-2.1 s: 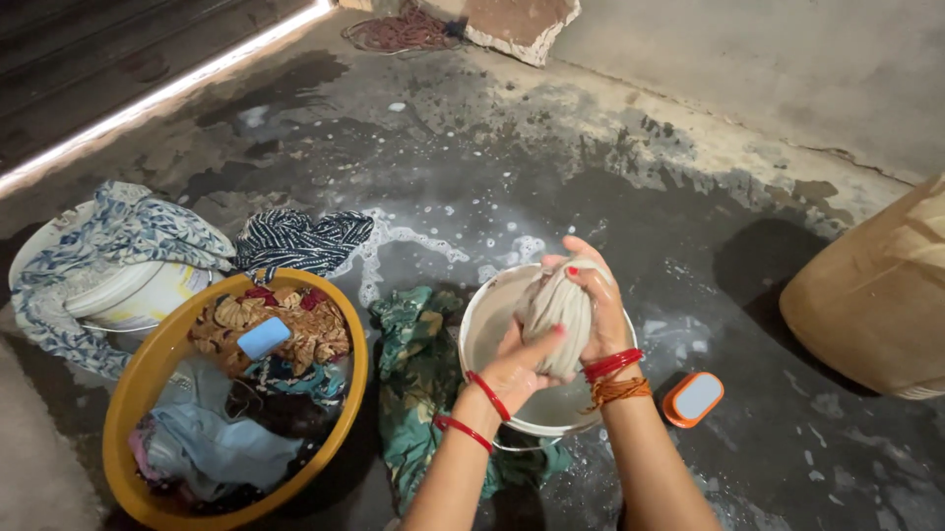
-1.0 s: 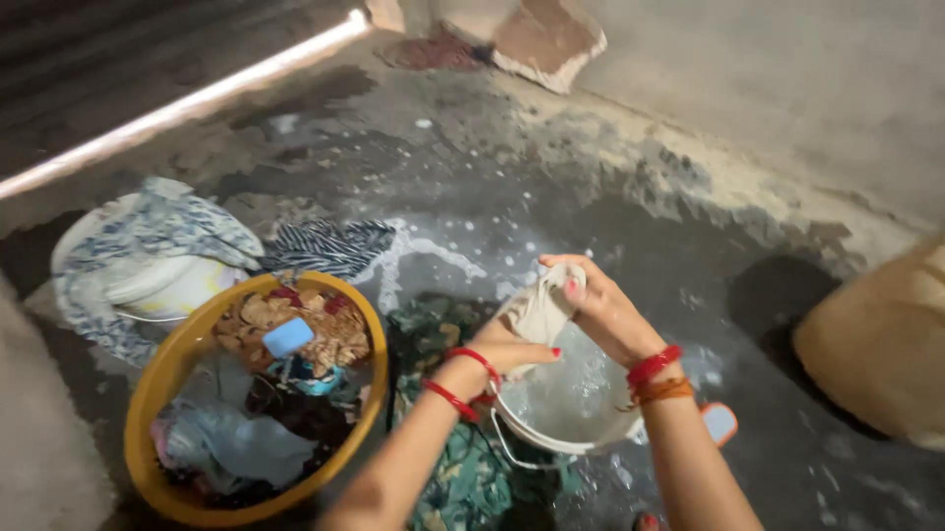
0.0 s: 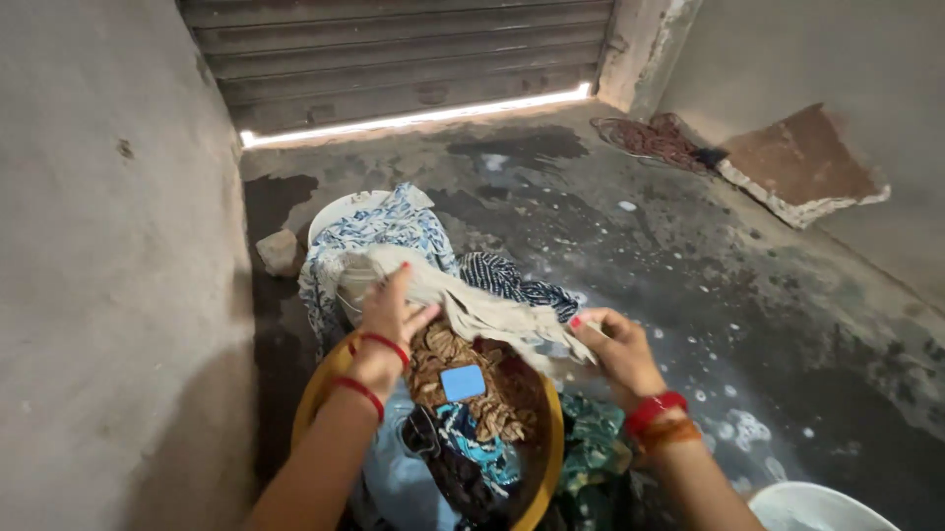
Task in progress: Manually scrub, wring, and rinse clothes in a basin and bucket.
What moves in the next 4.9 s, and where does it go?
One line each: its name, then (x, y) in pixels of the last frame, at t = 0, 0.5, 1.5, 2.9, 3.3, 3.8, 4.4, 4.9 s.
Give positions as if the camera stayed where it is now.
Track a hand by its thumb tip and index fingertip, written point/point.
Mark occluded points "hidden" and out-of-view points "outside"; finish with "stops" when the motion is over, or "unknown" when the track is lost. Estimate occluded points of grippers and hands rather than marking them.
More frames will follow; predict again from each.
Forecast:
beige cloth: (470, 307) (353, 235) (384, 230) stops
green floral garment: (591, 450) (591, 450) (606, 488) outside outside outside outside outside
left hand: (407, 266)/(407, 267) (306, 244)/(317, 264) (617, 477)/(658, 468) (895, 480)/(926, 461) outside/(914, 490) outside outside/(929, 404) (735, 511)/(741, 495)
right hand: (575, 322)/(575, 319) (548, 384)/(554, 359) outside outside outside outside/(900, 474) outside/(832, 499) outside/(805, 507)

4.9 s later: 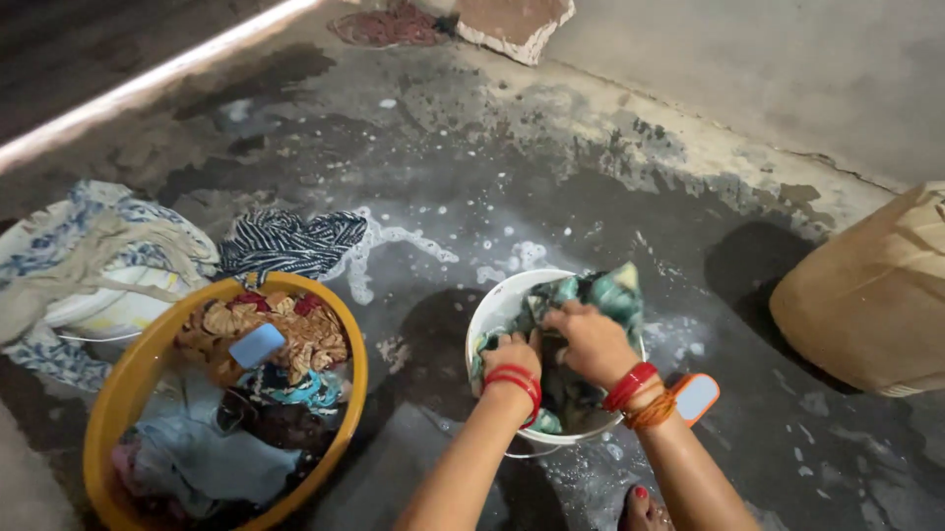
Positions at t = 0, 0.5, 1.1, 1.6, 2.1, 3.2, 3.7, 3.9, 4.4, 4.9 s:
green floral garment: (569, 339) (561, 323) (544, 376) (566, 322) (555, 313) (549, 384) (565, 305) (594, 265) (582, 304) (589, 317)
left hand: (530, 353)/(533, 338) (525, 350)/(527, 349) (535, 338)/(526, 314) (537, 401)/(527, 358) (522, 351)/(518, 347) (520, 358)/(525, 335) (562, 256)/(555, 230) (590, 221)/(578, 194) (566, 274)/(551, 250) (593, 302)/(566, 276)
right hand: (573, 346)/(557, 323) (553, 363)/(540, 345) (568, 328)/(558, 327) (553, 397)/(551, 380) (541, 343)/(542, 341) (555, 361)/(543, 328) (555, 375)/(552, 302) (536, 375)/(539, 316) (605, 331)/(621, 321) (618, 278)/(618, 241)

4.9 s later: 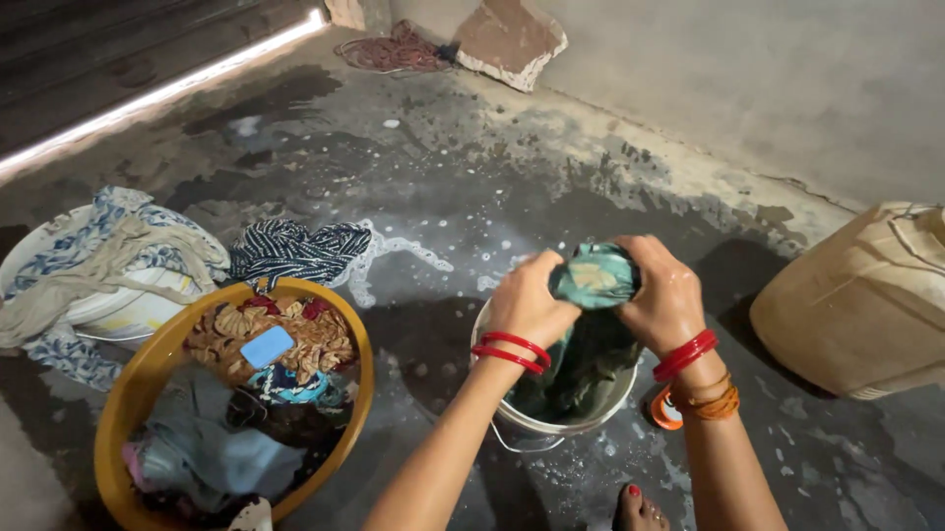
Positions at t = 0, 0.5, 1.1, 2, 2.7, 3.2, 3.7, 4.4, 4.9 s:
green floral garment: (588, 317) (592, 290) (549, 341) (577, 306) (651, 250) (554, 267) (545, 317) (549, 325) (560, 319)
left hand: (591, 302)/(566, 279) (556, 261)/(538, 238) (571, 405)/(538, 329) (590, 371)/(509, 291) (477, 271)/(497, 260) (502, 229)/(534, 209) (508, 344)/(494, 314) (476, 274)/(544, 287) (540, 294)/(529, 281)
right hand: (614, 280)/(614, 246) (662, 236)/(645, 230) (580, 364)/(563, 335) (588, 298)/(584, 264) (790, 271)/(748, 224) (634, 291)/(589, 275) (660, 294)/(604, 273) (617, 262)/(567, 263) (602, 279)/(574, 279)

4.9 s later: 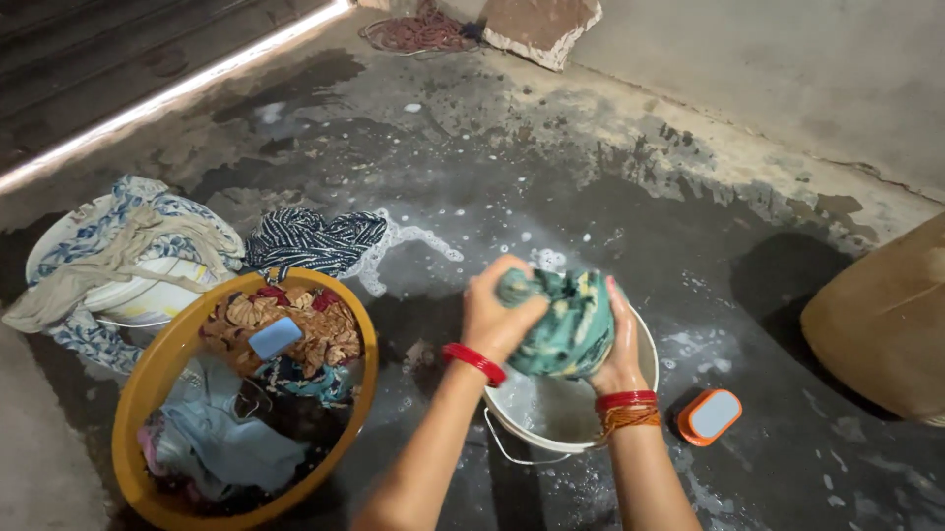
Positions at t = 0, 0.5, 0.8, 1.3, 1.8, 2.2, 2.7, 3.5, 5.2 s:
green floral garment: (561, 322) (581, 330) (577, 341) (576, 354) (568, 357) (489, 330) (377, 269) (146, 311) (141, 219)
left hand: (537, 295)/(526, 281) (607, 385)/(623, 352) (599, 399)/(625, 377) (596, 415)/(614, 399) (586, 406)/(604, 387) (445, 292)/(431, 284) (390, 303)/(311, 232) (169, 202)/(215, 198) (347, 323)/(339, 286)
right hand: (610, 278)/(580, 278) (587, 307)/(569, 303) (577, 323)/(560, 316) (551, 338)/(533, 329) (545, 348)/(524, 320) (539, 262)/(514, 267) (417, 169)/(401, 183) (309, 290)/(318, 225) unknown

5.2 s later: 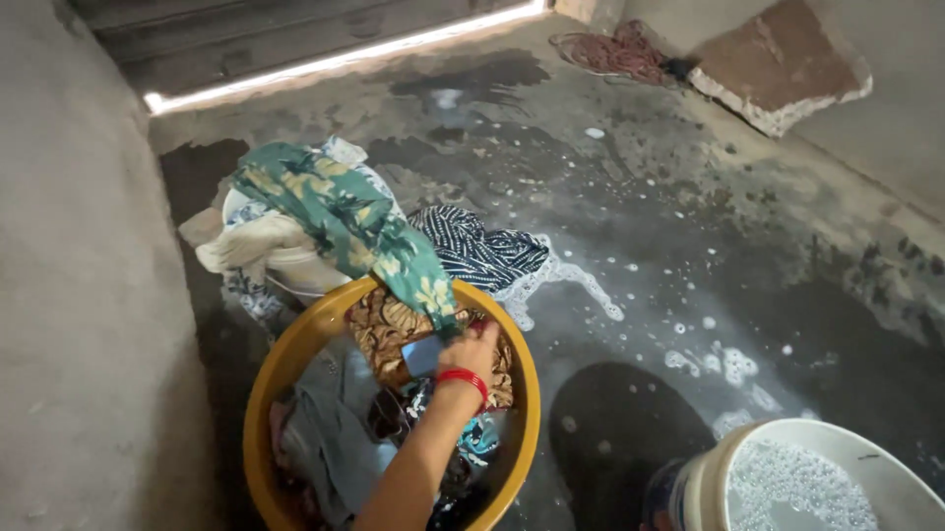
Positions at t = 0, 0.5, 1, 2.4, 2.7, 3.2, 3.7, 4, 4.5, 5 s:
green floral garment: (347, 221) (349, 203) (459, 245) stops
white bucket with blue print: (797, 484) (846, 489) (821, 377) (932, 349) stops
turquoise and navy diamond-patterned garment: (465, 428) (465, 428) (465, 428) (545, 344) (731, 335) (875, 303) (657, 473) (655, 475) (683, 447) (767, 319)
left hand: (491, 371)/(491, 324) (453, 277)/(444, 227) (461, 340)/(455, 327) (513, 386)/(503, 361) (588, 359)/(571, 343) (730, 270)/(728, 250) (640, 440)/(636, 444) (636, 430)/(646, 423) (668, 482)/(646, 456) (640, 318)/(622, 305)

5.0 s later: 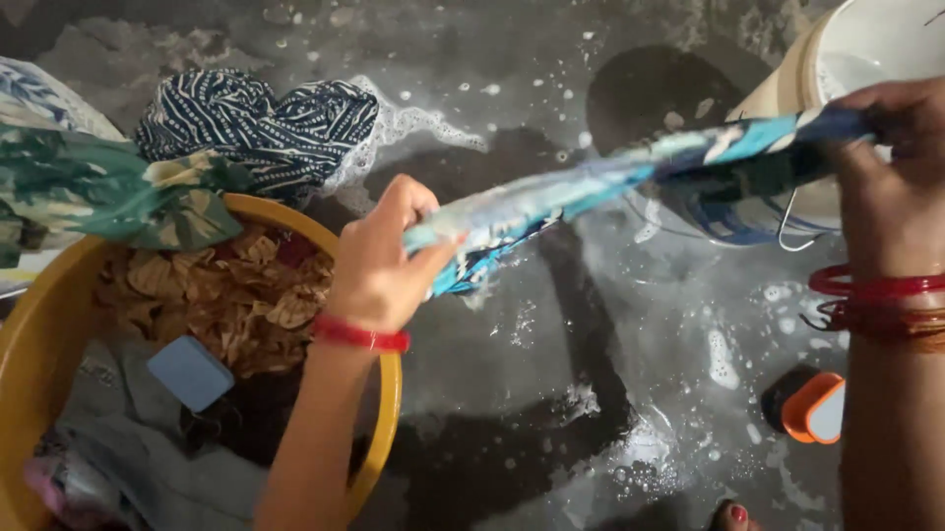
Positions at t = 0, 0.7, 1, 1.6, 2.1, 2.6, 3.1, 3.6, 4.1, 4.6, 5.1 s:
turquoise and navy diamond-patterned garment: (628, 184) (557, 289) (534, 307) (550, 313) (558, 301) (548, 322) (554, 316) (545, 320) (550, 308) (542, 313) (546, 315)
blue soap bar: (191, 373) (191, 373) (191, 373) (327, 382) (454, 390) (478, 439) (498, 483) hidden hidden hidden hidden
left hand: (460, 232)/(431, 216) (488, 402)/(492, 394) (447, 428)/(447, 425) (466, 450)/(449, 431) (434, 452)/(432, 430) (465, 489)/(453, 479) (417, 449)/(407, 447) (459, 481)/(457, 448) (450, 459)/(438, 467) (471, 440)/(438, 389) (466, 444)/(438, 395)
right hand: (835, 127)/(845, 120) (542, 396)/(531, 377) (548, 405)/(530, 387) (155, 435)/(145, 416) (431, 409)/(419, 385) (498, 468)/(484, 448) (490, 490)/(479, 469) (462, 400)/(456, 357) (498, 361)/(460, 345) (482, 345)/(451, 322) (513, 283)/(487, 260)

